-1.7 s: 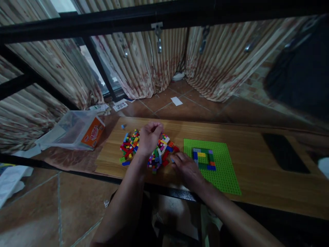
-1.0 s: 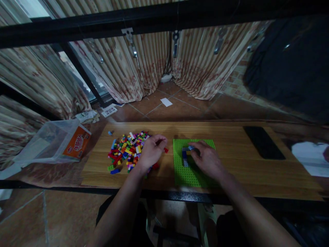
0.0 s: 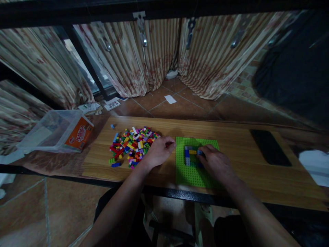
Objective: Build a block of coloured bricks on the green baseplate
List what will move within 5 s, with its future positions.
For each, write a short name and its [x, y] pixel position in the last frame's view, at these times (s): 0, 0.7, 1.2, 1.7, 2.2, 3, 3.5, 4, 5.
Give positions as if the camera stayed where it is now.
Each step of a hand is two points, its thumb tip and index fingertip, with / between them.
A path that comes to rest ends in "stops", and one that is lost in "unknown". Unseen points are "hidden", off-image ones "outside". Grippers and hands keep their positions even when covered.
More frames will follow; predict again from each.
left hand: [175, 145]/[177, 147] [176, 146]/[178, 148] [202, 172]/[201, 156] [203, 173]/[201, 157] [203, 172]/[200, 155] [203, 171]/[200, 155] [200, 168]/[198, 154] [200, 167]/[200, 157] [200, 166]/[201, 158]

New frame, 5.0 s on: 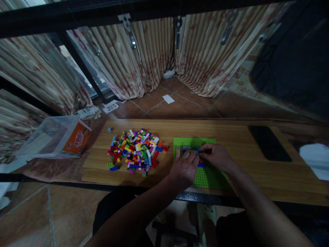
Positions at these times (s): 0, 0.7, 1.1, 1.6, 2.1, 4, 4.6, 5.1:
dark blue long brick: [159, 149] [159, 149] [159, 149] [159, 149] [159, 149] [159, 151] [193, 156] [191, 157]
left hand: [198, 166]/[199, 158] [196, 168]/[198, 159] [196, 167]/[198, 157] [196, 168]/[198, 158] [198, 170]/[198, 160] [214, 199]/[219, 194] [207, 193]/[205, 193] [209, 200]/[209, 196]
right hand: [201, 154]/[199, 152] [196, 150]/[199, 151] [195, 150]/[199, 151] [195, 149]/[199, 151] [196, 150]/[199, 153] [159, 153]/[160, 151] [197, 159]/[196, 156] [194, 159]/[193, 155]

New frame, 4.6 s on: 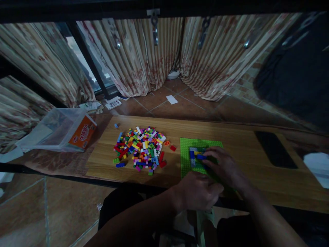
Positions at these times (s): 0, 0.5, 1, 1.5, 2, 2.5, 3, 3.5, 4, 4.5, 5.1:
left hand: [217, 194]/[214, 194] [217, 202]/[216, 197] [201, 166]/[201, 167] [193, 160]/[195, 158] [199, 167]/[198, 161] [200, 168]/[198, 160] [205, 175]/[203, 159] [206, 174]/[203, 159] stops
right hand: [205, 161]/[203, 157] [202, 160]/[200, 156] [202, 158]/[200, 156] [206, 162]/[204, 158] [210, 159]/[210, 158] stops

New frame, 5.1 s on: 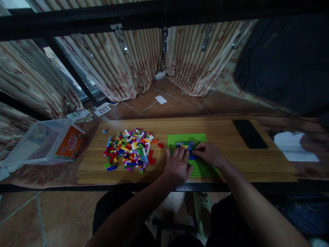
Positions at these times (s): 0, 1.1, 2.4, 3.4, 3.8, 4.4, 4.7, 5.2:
left hand: [193, 166]/[190, 152] [182, 150]/[178, 141] [202, 169]/[196, 172] [206, 171]/[198, 169] [206, 171]/[198, 169] [206, 172]/[197, 174] [205, 170]/[196, 172] [202, 169]/[195, 168]
right hand: [193, 151]/[195, 152] [191, 151]/[194, 152] [146, 174]/[145, 170] [149, 170]/[150, 168] [141, 164]/[140, 161] [143, 163]/[141, 163] [141, 159]/[140, 156] [140, 155]/[141, 154]

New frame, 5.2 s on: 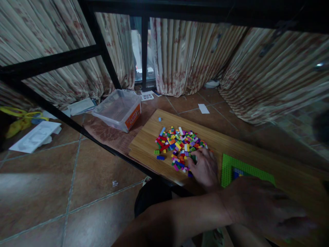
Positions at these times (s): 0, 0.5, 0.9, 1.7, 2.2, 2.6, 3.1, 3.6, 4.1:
dark green brick: [193, 158] hidden hidden [273, 188] [249, 184] stops
left hand: [310, 229]/[284, 217] [270, 170]/[267, 167] [248, 178]/[248, 185] [240, 172]/[239, 177] [245, 187]/[243, 190] [246, 188]/[244, 194] [244, 186]/[243, 189] [243, 185]/[242, 186] [243, 185]/[241, 186]
right hand: [190, 157]/[191, 156] [219, 163]/[210, 164] [253, 180]/[245, 176] [281, 190]/[273, 187] [257, 190]/[248, 189] [256, 190]/[249, 190] [256, 189]/[250, 189] stops

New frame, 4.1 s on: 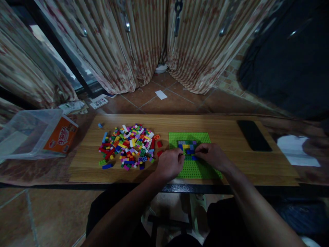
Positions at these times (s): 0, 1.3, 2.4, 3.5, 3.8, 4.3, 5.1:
left hand: [183, 156]/[184, 157] [182, 149]/[184, 143] [186, 158]/[186, 150] [187, 160]/[185, 149] [187, 160]/[185, 149] [190, 162]/[186, 150] [192, 161]/[191, 155]
right hand: [196, 153]/[195, 153] [191, 144]/[188, 144] [191, 146]/[189, 147] [190, 147]/[188, 146] [191, 147]/[189, 147] [191, 147]/[188, 147] [188, 148]/[188, 147]

